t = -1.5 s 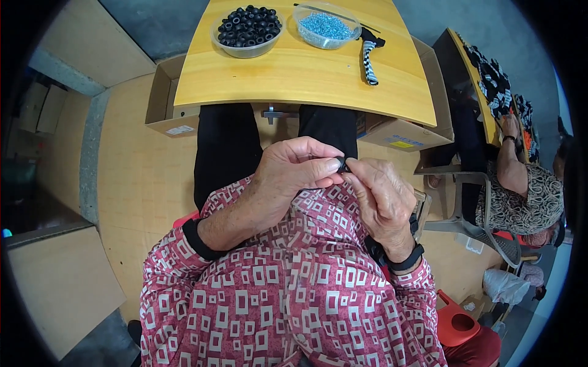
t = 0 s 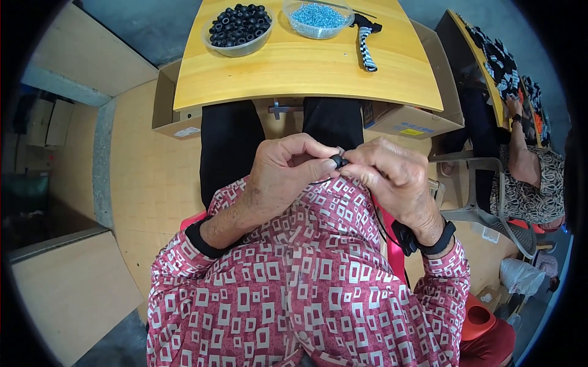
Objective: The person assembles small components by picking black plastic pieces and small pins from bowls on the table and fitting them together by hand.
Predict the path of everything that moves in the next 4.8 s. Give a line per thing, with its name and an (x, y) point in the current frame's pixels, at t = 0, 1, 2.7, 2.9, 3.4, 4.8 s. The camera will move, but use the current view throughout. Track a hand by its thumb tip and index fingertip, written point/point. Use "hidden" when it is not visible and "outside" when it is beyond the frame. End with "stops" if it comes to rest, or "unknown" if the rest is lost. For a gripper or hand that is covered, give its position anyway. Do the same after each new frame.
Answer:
black round plastic bead: (337, 161) (332, 180) hidden (273, 215) hidden (266, 223)
left hand: (332, 168)/(338, 156) (321, 182)/(328, 170) (273, 204)/(277, 174) (272, 208)/(278, 175) (265, 202)/(270, 165) (261, 218)/(274, 182)
right hand: (348, 174)/(353, 163) (340, 192)/(339, 177) (282, 213)/(277, 199) (285, 218)/(273, 205) (272, 210)/(265, 195) (268, 226)/(269, 217)

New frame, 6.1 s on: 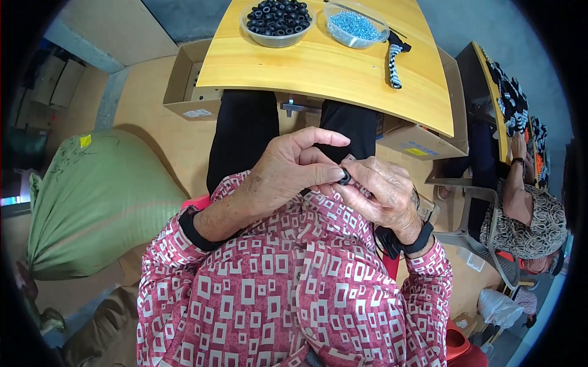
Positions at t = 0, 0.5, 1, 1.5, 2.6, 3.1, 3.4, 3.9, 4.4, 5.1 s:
black round plastic bead: (344, 176) (348, 174) (209, 40) outside hidden hidden hidden hidden hidden hidden
left hand: (338, 172)/(345, 143) (340, 167)/(348, 140) (186, 75)/(213, 40) unknown
right hand: (340, 186)/(346, 166) (343, 182)/(350, 163) (268, 145)/(252, 57) unknown

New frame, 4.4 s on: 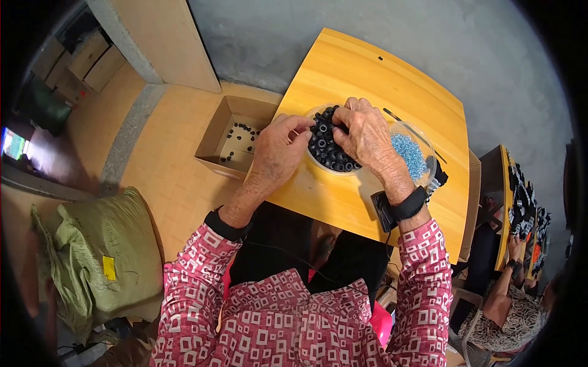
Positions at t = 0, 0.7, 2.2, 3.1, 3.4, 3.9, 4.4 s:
black round plastic bead: hidden (348, 130) (392, 193) (391, 192) (388, 191) (388, 190) (394, 196)
small metal spring: hidden hidden hidden hidden hidden (415, 164) (403, 199)
left hand: (306, 134)/(309, 125) (335, 134)/(338, 125) (387, 191)/(389, 186) (387, 191)/(391, 187) (384, 189)/(388, 186) (382, 187)/(387, 185) (388, 195)/(395, 190)
right hand: (338, 132)/(338, 121) (357, 138)/(361, 129) (431, 162)/(433, 154) (410, 152)/(409, 147) (409, 153)/(410, 149) (419, 165)/(417, 163) (405, 202)/(407, 197)

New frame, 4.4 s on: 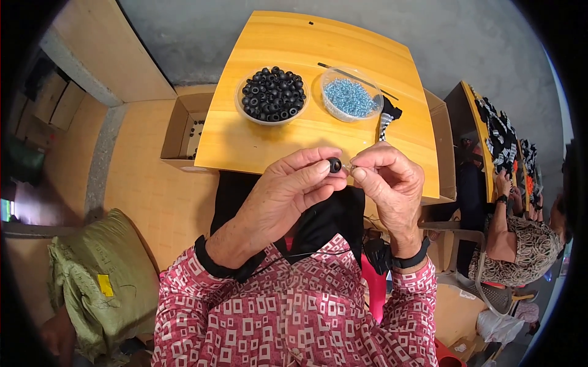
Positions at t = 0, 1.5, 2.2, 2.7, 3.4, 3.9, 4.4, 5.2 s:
black round plastic bead: (334, 165) (326, 218) (302, 224) (293, 219) (287, 228) (278, 227) (233, 217) (265, 226)
small metal spring: (349, 168) (335, 222) (307, 225) hidden hidden hidden hidden hidden
left hand: (320, 165)/(335, 154) (313, 215)/(315, 213) (293, 221)/(294, 221) (283, 216)/(286, 214) (277, 225)/(280, 223) (269, 225)/(271, 222) (224, 215)/(227, 214) (255, 226)/(259, 219)
right hand: (354, 174)/(357, 164) (340, 228)/(343, 224) (312, 230)/(315, 227) (302, 232)/(301, 224) (292, 237)/(293, 233) (285, 235)/(284, 226) (243, 221)/(237, 212) (408, 104)/(407, 103)

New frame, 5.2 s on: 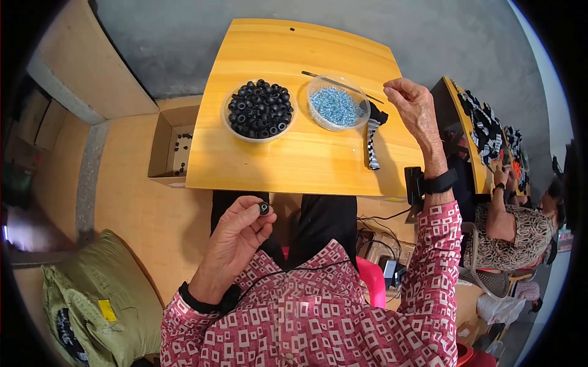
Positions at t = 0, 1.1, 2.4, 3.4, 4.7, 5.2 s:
black round plastic bead: (264, 208) (253, 220) (210, 232) (218, 228) (125, 348) (140, 264)
left hand: (254, 209)/(257, 202) (241, 218)/(247, 212) (200, 229)/(204, 225) (206, 226)/(211, 220) (120, 346)/(125, 341) (136, 265)/(140, 259)
right hand: (389, 90)/(389, 90) (288, 123)/(286, 113) (249, 131)/(242, 120) (251, 120)/(247, 113) (105, 253)/(96, 247) (133, 151)/(134, 152)

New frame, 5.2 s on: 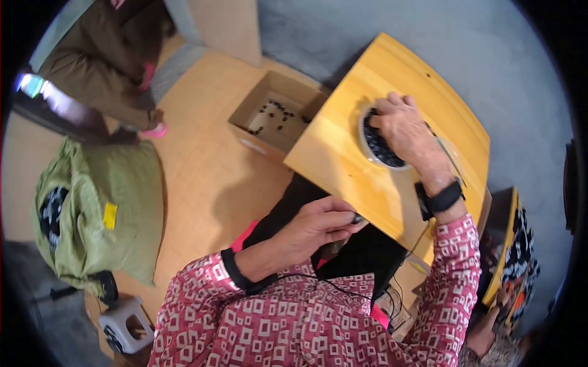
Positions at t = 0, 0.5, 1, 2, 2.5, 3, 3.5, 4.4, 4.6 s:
black round plastic bead: (356, 218) (424, 217) (431, 218) (439, 221) (443, 221) (417, 218) (421, 217) (420, 220) (414, 222)
small black plastic pin: hidden hidden hidden hidden hidden (440, 205) (431, 216) (423, 225) (418, 227)
left hand: (352, 217)/(355, 214) (420, 211)/(421, 210) (426, 212)/(429, 211) (436, 215)/(436, 214) (440, 216)/(441, 214) (412, 212)/(415, 212) (416, 213)/(421, 211) (416, 217)/(418, 215) (411, 219)/(413, 218)
right hand: (386, 130)/(381, 130) (454, 151)/(454, 148) (450, 148)/(450, 142) (485, 177)/(486, 170) (482, 180)/(482, 180) (445, 210)/(445, 205) (429, 223)/(434, 215) (422, 230)/(426, 225) (419, 232)/(423, 228)

